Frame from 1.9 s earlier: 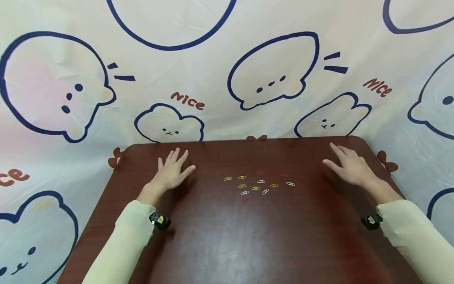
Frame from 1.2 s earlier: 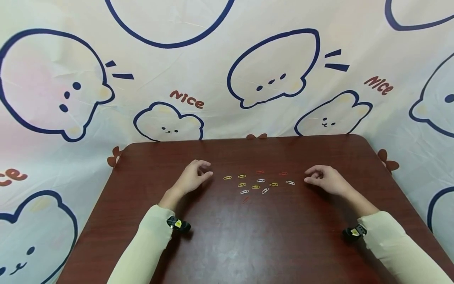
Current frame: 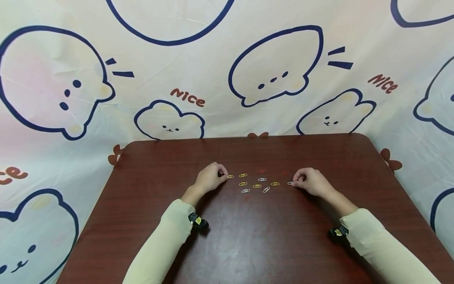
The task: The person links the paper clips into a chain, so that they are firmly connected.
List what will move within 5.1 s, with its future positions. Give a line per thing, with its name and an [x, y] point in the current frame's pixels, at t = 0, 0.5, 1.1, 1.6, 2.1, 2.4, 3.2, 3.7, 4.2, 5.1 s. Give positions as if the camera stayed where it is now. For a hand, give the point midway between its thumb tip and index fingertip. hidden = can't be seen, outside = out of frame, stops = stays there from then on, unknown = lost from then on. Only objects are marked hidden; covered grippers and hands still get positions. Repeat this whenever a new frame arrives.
yellow paper clip: [230, 177] [229, 175] [227, 170] [233, 166] [243, 161] [245, 160] [250, 158] [250, 157] [248, 157] [249, 162]
white paper clip: [291, 183] [292, 184] [294, 174] [289, 165] [275, 159] [265, 157] [253, 157] [254, 157] [255, 156] [249, 158]
left hand: [223, 178] [221, 175] [220, 171] [225, 166] [234, 162] [237, 161] stops
right hand: [289, 183] [291, 184] [291, 174] [287, 165] [274, 161] [264, 158] [251, 158] [253, 156] [254, 155] [249, 158]

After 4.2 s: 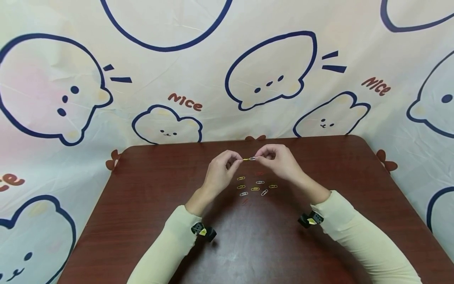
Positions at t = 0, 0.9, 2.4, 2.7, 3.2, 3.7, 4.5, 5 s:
yellow paper clip: [245, 160] [246, 165] [232, 166] stops
white paper clip: [253, 159] [247, 161] [235, 162] stops
left hand: [237, 161] [237, 162] [226, 164] stops
right hand: [251, 158] [247, 161] [268, 158] [278, 162] [283, 169] [282, 173] [280, 175] [281, 177]

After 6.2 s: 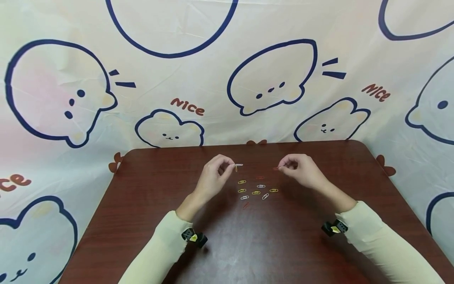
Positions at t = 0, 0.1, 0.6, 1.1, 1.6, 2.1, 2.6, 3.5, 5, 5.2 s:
red paper clip: [276, 168] [274, 168] [262, 165] [249, 164] [248, 163] [248, 163] [249, 162] [248, 163] [243, 163] [242, 163]
right hand: [275, 169] [273, 168] [262, 166] [249, 165] [245, 164] [247, 164] [248, 163] [247, 164] [256, 169] [261, 172]

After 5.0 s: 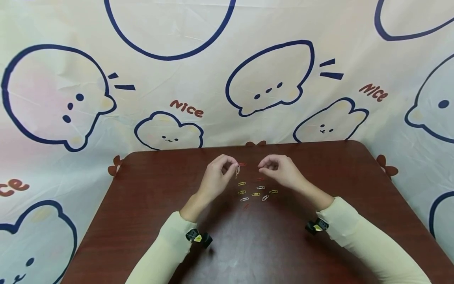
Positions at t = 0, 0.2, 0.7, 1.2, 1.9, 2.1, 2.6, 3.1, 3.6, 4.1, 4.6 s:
yellow paper clip: [274, 192] [274, 192] [274, 192] [274, 192] [272, 192] [272, 192] [273, 190] [274, 180] [275, 171] [272, 167] [265, 163]
right hand: [255, 170] [261, 173] [273, 185] [273, 192] [270, 192] [270, 192] [271, 192] [272, 181] [274, 173] [272, 169] [265, 165]

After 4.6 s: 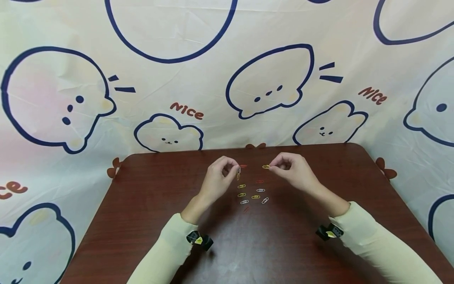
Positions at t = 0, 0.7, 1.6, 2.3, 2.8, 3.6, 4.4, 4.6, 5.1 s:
yellow paper clip: [238, 177] [241, 177] [238, 177] [240, 178] [256, 175] [242, 180] [239, 181] [244, 180] [237, 181]
white paper clip: [240, 170] [242, 171] [242, 172] [240, 171] [251, 172] [244, 174] [242, 175] stops
yellow paper clip: [266, 166] [252, 166] [247, 165] [250, 164] [250, 163] [248, 165] [247, 165] [245, 165] [242, 164]
right hand: [265, 168] [251, 167] [246, 166] [249, 164] [249, 163] [246, 165] [246, 167] [252, 168] [263, 180]

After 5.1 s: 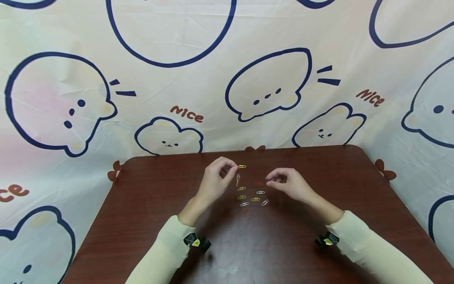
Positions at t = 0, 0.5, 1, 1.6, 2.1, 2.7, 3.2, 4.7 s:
white paper clip: [265, 203] [265, 203] [265, 203] [265, 203] [265, 203] [264, 203] [266, 198] [256, 168]
right hand: [263, 182] [267, 195] [267, 199] [263, 201] [261, 202] [262, 202] [265, 199] [254, 169]

